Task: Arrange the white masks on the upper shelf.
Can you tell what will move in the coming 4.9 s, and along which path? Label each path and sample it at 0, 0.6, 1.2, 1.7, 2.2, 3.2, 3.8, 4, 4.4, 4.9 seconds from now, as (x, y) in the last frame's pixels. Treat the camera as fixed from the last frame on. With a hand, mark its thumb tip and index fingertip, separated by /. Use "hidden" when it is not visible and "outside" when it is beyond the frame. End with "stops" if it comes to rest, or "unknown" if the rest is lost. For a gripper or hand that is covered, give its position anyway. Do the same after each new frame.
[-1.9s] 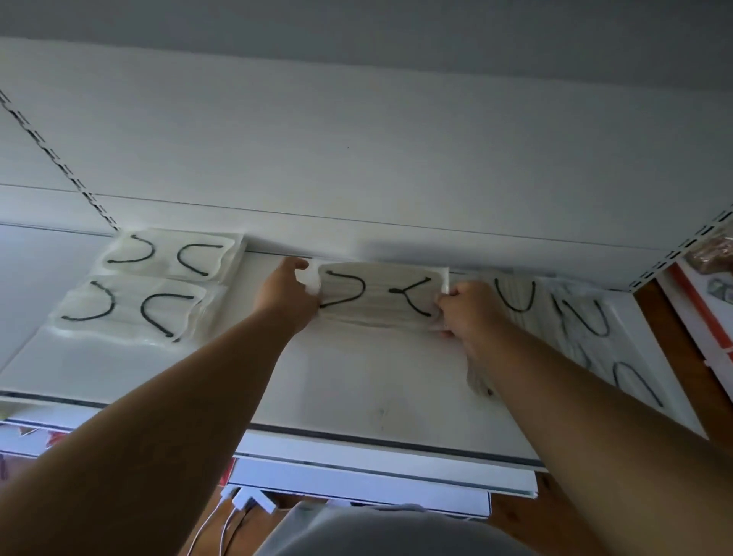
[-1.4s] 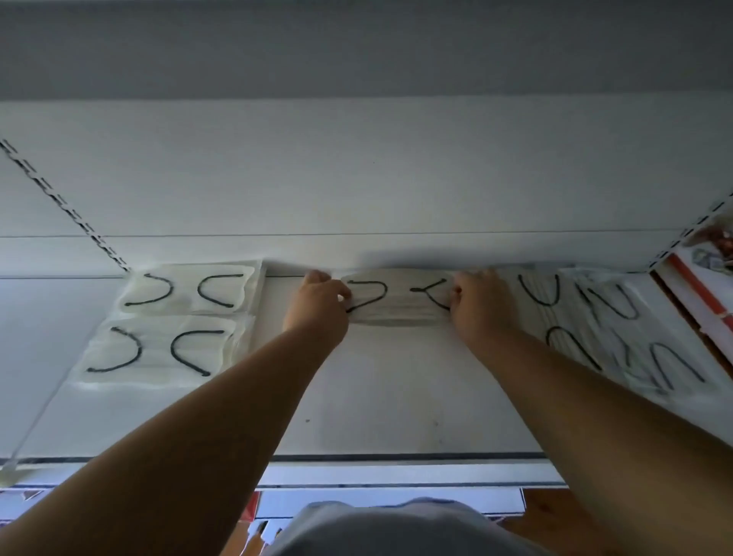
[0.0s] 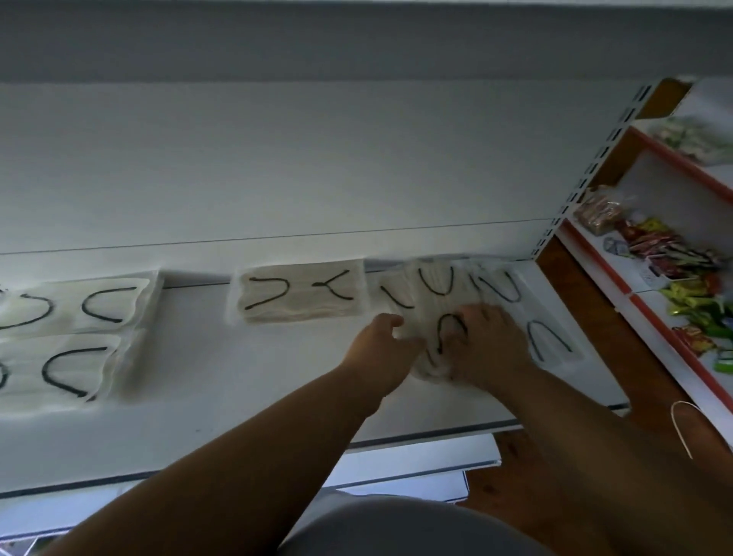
bunch of wrapped white masks: (438, 312) (462, 326) (456, 325) (439, 314) (391, 315) (344, 318) (320, 338) (300, 358) (299, 376) (301, 383)
left hand: (428, 337)/(407, 317) (435, 330)/(430, 330) (445, 320)/(422, 314) (438, 333)/(409, 311) (362, 348)/(361, 320) (318, 346)/(311, 326) (296, 365)/(289, 336) (269, 347)/(276, 343) (263, 338)/(286, 362) (307, 392)/(304, 370)
right hand: (445, 330)/(456, 327) (497, 326)/(488, 309) (485, 331)/(471, 317) (462, 334)/(465, 309) (439, 315)/(440, 315) (395, 321)/(402, 313) (380, 307)/(375, 305) (371, 303)/(360, 303) (330, 329)/(316, 324) (331, 396)/(331, 389)

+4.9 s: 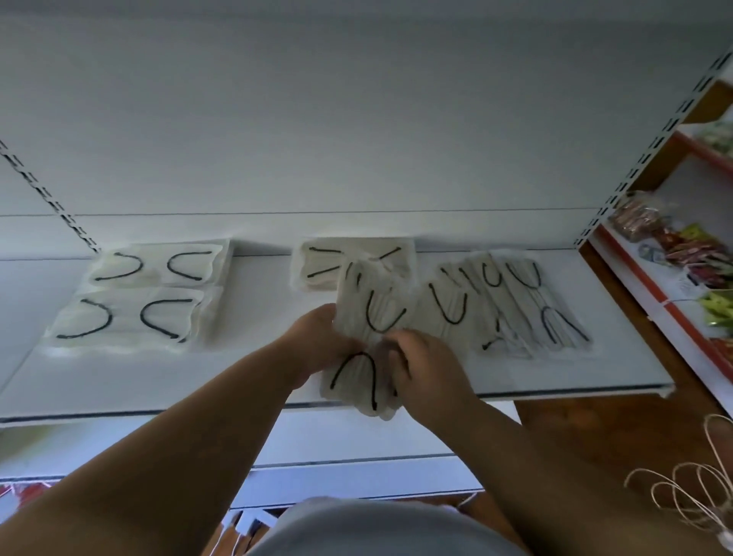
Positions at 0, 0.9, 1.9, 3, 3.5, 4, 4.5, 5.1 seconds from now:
bunch of wrapped white masks: (366, 338) (323, 322) (304, 310) (289, 288) (330, 311) (339, 309) (340, 315) (346, 303)
single wrapped white mask: (447, 315) (398, 296) (392, 288) (408, 259) (350, 307) hidden hidden hidden
left hand: (369, 348)/(366, 329) (317, 336)/(320, 311) (293, 316)/(308, 296) (267, 302)/(274, 284) (310, 308)/(312, 303) (293, 290)/(285, 276) (284, 315)/(272, 277) (289, 314)/(277, 287)
right hand: (393, 351)/(389, 349) (404, 342)/(403, 343) (411, 300)/(420, 294) (432, 265)/(431, 273) (365, 296)/(374, 302) (374, 296)/(391, 290) (392, 309)/(401, 298) (398, 304)/(413, 269)

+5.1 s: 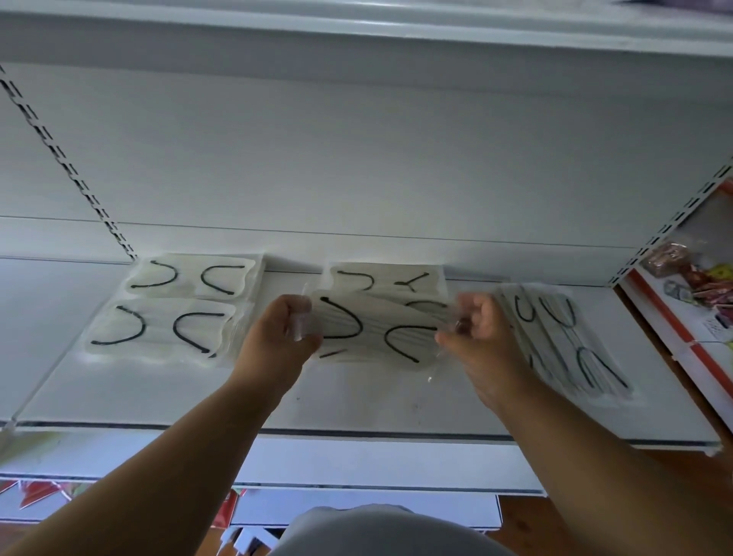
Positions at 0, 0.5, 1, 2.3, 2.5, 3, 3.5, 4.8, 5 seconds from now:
bunch of wrapped white masks: (378, 329) (381, 337) (387, 336) (389, 343) (366, 343) stops
bunch of wrapped white masks: (561, 340) (561, 340) (561, 340) (561, 340) (561, 340) (553, 335) (576, 337) (414, 373) (415, 365)
left hand: (321, 337)/(312, 310) (328, 354)/(323, 320) (323, 343)/(312, 346) (355, 341)/(363, 331) (408, 349)/(422, 340) (528, 335)/(518, 334) (556, 343)/(547, 335) (365, 364)/(372, 351) (359, 359)/(363, 343)
right hand: (433, 336)/(450, 301) (432, 354)/(440, 333) (444, 340)/(457, 349) (440, 342)/(448, 342) (464, 342)/(474, 347) (569, 353)/(557, 353) (573, 354)/(581, 327) (456, 347)/(446, 329) (470, 337)/(453, 325)

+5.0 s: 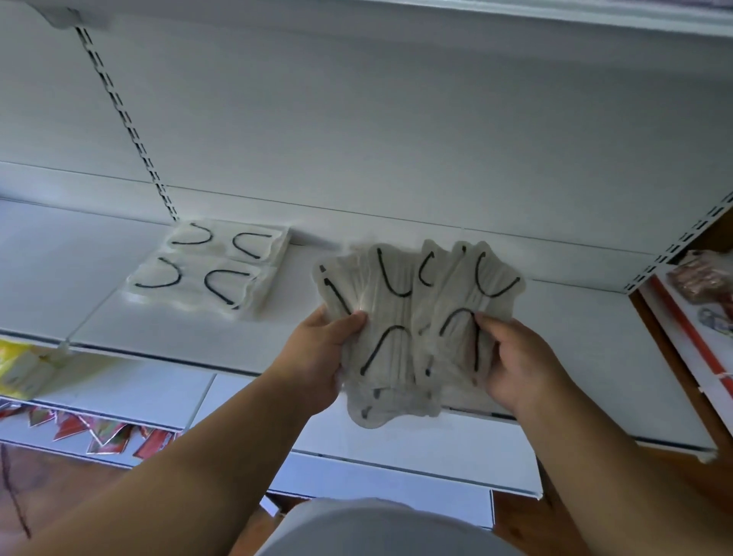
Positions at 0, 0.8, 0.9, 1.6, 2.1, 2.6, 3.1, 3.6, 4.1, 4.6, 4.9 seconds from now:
bunch of wrapped white masks: (415, 329) (476, 330) (493, 329) (544, 308) (541, 306) (527, 290) (551, 281) (544, 289) (536, 294) (520, 319) (521, 305)
left hand: (364, 319)/(370, 307) (451, 312)/(448, 305) (461, 304)/(461, 303) (516, 300)/(508, 297) (510, 297)/(510, 291) (500, 285)/(492, 273) (514, 287)/(511, 283) (494, 293)/(500, 291) (501, 312)/(503, 295) (478, 301)/(477, 294) (491, 316)/(485, 307)
right hand: (471, 314)/(457, 304) (517, 326)/(511, 311) (530, 324)/(525, 306) (578, 291)/(572, 275) (569, 287)/(572, 296) (575, 306)/(567, 301) (589, 283)/(583, 274) (590, 275)/(574, 275) (571, 299)/(577, 302) (553, 310)/(548, 312) (552, 283)/(566, 295)

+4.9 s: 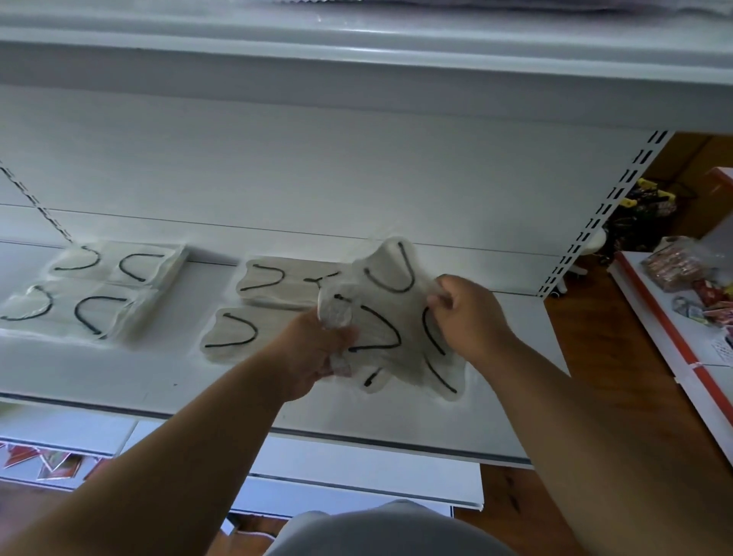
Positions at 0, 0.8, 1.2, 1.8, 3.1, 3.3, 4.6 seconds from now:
bunch of wrapped white masks: (395, 321) (425, 312) (446, 349) (444, 357) (283, 334) (277, 332) (276, 341)
left hand: (359, 335)/(360, 324) (406, 343)/(402, 319) (405, 388)/(413, 362) (423, 401)/(413, 364) (230, 338)/(229, 312) (234, 363)/(245, 316) (254, 297)/(274, 275)
right hand: (432, 295)/(442, 308) (436, 331)/(454, 333) (489, 345)/(494, 322) (495, 364)/(499, 338) (320, 346)/(350, 314) (295, 360)/(311, 317) (311, 301)/(322, 291)

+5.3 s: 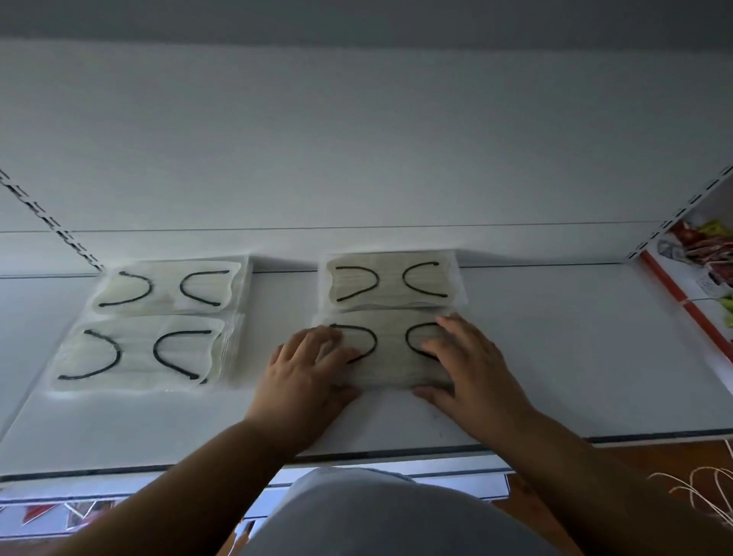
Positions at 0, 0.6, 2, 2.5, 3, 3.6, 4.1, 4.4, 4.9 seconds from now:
left hand: (355, 392)/(352, 355) (358, 383)/(360, 355) (362, 297)/(369, 274) (366, 287)/(369, 261) (362, 382)/(354, 344) (357, 388)/(332, 331) (352, 391)/(344, 338) (345, 379)/(340, 355) (351, 386)/(335, 362)
right hand: (416, 394)/(423, 351) (428, 383)/(437, 353) (421, 294)/(423, 275) (412, 294)/(418, 262) (424, 374)/(431, 334) (422, 374)/(434, 325) (432, 379)/(440, 333) (434, 379)/(444, 341) (428, 378)/(446, 356)

